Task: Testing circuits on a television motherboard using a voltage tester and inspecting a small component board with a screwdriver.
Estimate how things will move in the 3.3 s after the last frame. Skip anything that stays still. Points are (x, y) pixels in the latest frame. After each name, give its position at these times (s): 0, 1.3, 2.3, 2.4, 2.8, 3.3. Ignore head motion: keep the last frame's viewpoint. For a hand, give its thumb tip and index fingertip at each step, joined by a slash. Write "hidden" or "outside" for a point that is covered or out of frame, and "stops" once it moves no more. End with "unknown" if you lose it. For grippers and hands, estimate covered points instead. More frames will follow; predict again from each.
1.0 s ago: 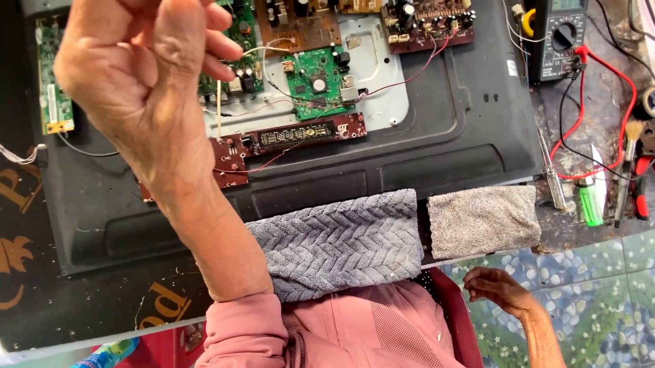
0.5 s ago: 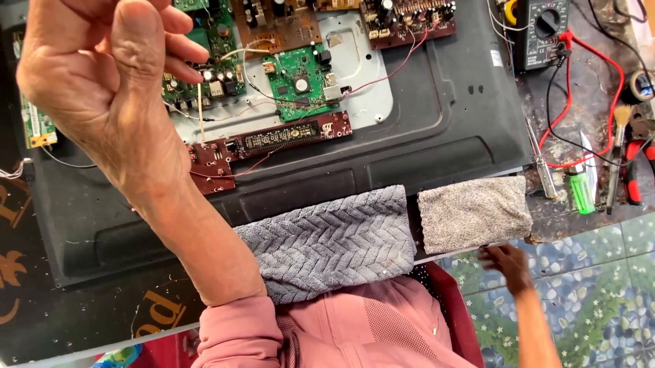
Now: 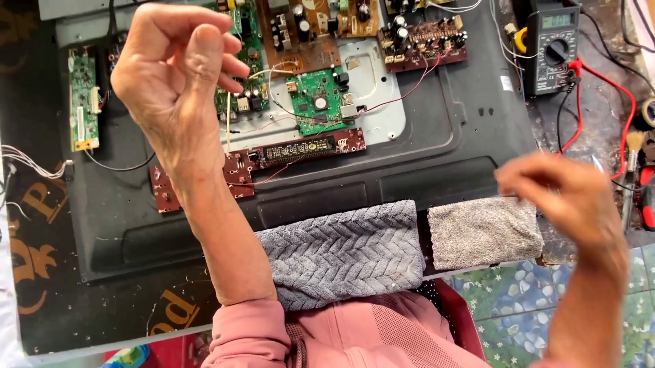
left hand: (207, 25)/(222, 27) (238, 18)/(247, 23) (40, 42)/(15, 19) (7, 59)/outside outside (13, 42)/outside
right hand: (507, 191)/(504, 184) (455, 59)/(443, 39) stops

